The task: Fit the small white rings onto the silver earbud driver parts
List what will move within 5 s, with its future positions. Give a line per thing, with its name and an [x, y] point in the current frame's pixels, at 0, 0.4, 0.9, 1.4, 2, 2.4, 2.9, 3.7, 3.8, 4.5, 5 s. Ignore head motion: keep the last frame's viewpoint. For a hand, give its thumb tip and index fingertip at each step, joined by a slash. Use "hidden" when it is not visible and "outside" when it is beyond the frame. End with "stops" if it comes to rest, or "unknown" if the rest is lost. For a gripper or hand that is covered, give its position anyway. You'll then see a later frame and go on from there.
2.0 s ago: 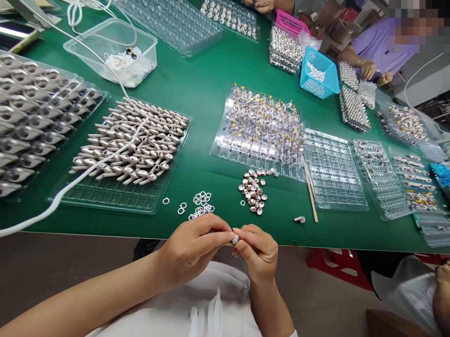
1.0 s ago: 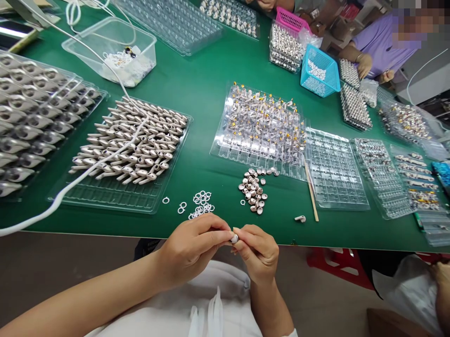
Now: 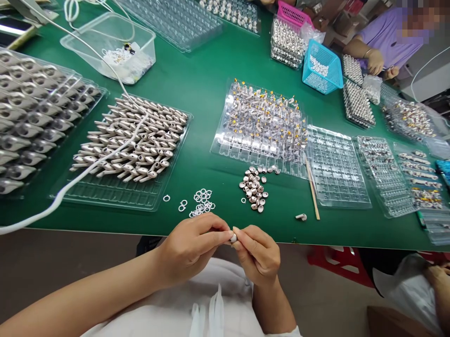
small white and silver earbud assembly: [233, 238] [232, 236] [233, 231] [237, 229] [238, 230] [237, 230] [241, 228] [237, 230] [237, 229] [236, 229] [235, 232]
left hand: [220, 235]/[234, 240] [220, 234]/[236, 234] [225, 231]/[238, 228] [227, 230]/[242, 225] [226, 233]/[240, 229] [227, 232]/[240, 229] [229, 233]/[245, 226] [230, 234]/[246, 228] [229, 235]/[245, 227] [225, 236]/[243, 224] [221, 242]/[242, 228]
right hand: [238, 244]/[236, 231] [237, 244]/[232, 232] [238, 239]/[232, 224] [236, 237]/[228, 231] [238, 237]/[234, 242] [237, 236]/[235, 240] [241, 234]/[239, 243] [238, 236]/[234, 244] [237, 236]/[233, 241] [237, 237]/[233, 241] [236, 240]/[232, 246]

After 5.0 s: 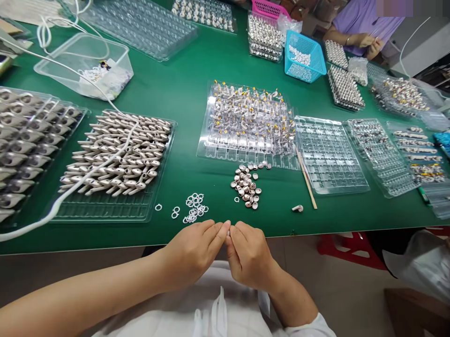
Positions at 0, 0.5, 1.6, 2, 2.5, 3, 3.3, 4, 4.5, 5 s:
left hand: [215, 243]/[234, 227] [214, 243]/[232, 228] [214, 238]/[231, 231] [215, 237]/[233, 231] [214, 238]/[232, 229] [210, 244]/[229, 232] [211, 246]/[230, 235] [213, 237]/[229, 230] [224, 232]/[228, 221] [230, 229]/[226, 224]
right hand: [230, 240]/[227, 246] [227, 240]/[224, 246] [232, 241]/[226, 220] [231, 241]/[224, 223] [230, 240]/[222, 229] [228, 241]/[221, 239] [227, 243]/[220, 241] [226, 237]/[219, 235] [235, 238]/[231, 216] [233, 240]/[231, 218]

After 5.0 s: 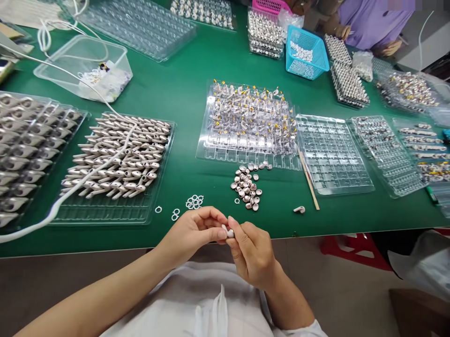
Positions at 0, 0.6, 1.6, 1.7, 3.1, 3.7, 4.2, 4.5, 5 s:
small white and silver earbud assembly: [229, 232] [230, 237] [229, 238] [231, 240] [233, 242] [229, 241] [229, 241] [228, 240] [229, 233]
left hand: [230, 232]/[226, 227] [231, 237]/[225, 232] [230, 236]/[229, 232] [229, 240]/[230, 226] [224, 249]/[238, 248] [218, 247]/[230, 248] [221, 246]/[232, 244] [218, 246]/[231, 243] [219, 235]/[232, 234]
right hand: [233, 243]/[231, 221] [233, 246]/[228, 225] [230, 249]/[224, 228] [232, 249]/[226, 232] [234, 250]/[227, 237] [230, 248]/[230, 255] [230, 245]/[228, 253] [230, 246]/[227, 254] [231, 239]/[227, 240]

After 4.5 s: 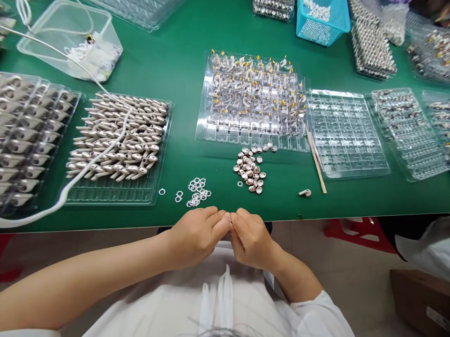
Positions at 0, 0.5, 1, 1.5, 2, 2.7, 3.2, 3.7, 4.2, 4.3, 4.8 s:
small white and silver earbud assembly: [230, 221] [231, 214] [233, 210] [233, 210] [231, 215] [231, 217] [230, 213] [231, 212] [232, 206] [233, 207] [233, 211]
left hand: [220, 225]/[233, 223] [220, 216]/[234, 215] [222, 214]/[233, 210] [224, 216]/[234, 211] [220, 219]/[233, 215] [220, 226]/[234, 219] [223, 220]/[233, 217] [222, 218]/[236, 212] [226, 209]/[233, 206] [226, 208]/[233, 206] [222, 210]/[234, 208]
right hand: [232, 226]/[230, 234] [233, 220]/[229, 221] [236, 218]/[231, 201] [236, 218]/[230, 201] [234, 224]/[226, 206] [232, 226]/[226, 223] [233, 222]/[224, 214] [233, 219]/[227, 205] [236, 216]/[232, 197] [237, 216]/[232, 198] [237, 216]/[230, 207]

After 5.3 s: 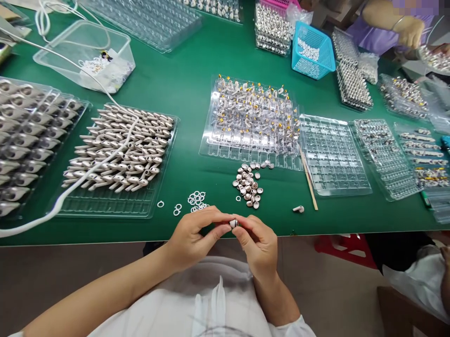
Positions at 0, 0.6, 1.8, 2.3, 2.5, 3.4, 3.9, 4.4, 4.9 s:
small white and silver earbud assembly: [234, 224] [232, 225] [233, 227] [233, 227] [235, 224] [235, 230] [236, 232] stops
left hand: [227, 227]/[235, 221] [232, 227]/[230, 224] [232, 226]/[231, 224] [232, 229]/[232, 225] [233, 227]/[237, 222] [233, 235]/[237, 230] [224, 238]/[236, 234] [216, 237]/[234, 236] [220, 237]/[235, 235]
right hand: [236, 230]/[233, 218] [236, 232]/[233, 218] [236, 237]/[239, 227] [234, 236]/[238, 226] [237, 232]/[239, 219] [241, 235]/[238, 224] [242, 237]/[237, 228] [238, 238]/[234, 227] [238, 238]/[232, 230]

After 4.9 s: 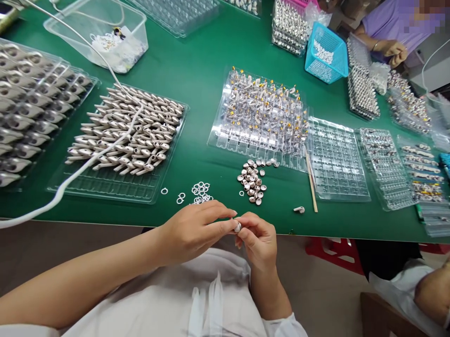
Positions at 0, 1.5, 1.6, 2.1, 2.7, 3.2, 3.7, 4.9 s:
right hand: [241, 232]/[235, 224] [237, 234]/[237, 223] [237, 234]/[236, 222] [237, 234]/[237, 222] [237, 235]/[236, 223] [236, 235]/[234, 220] [237, 234]/[237, 220] [237, 228]/[234, 212]

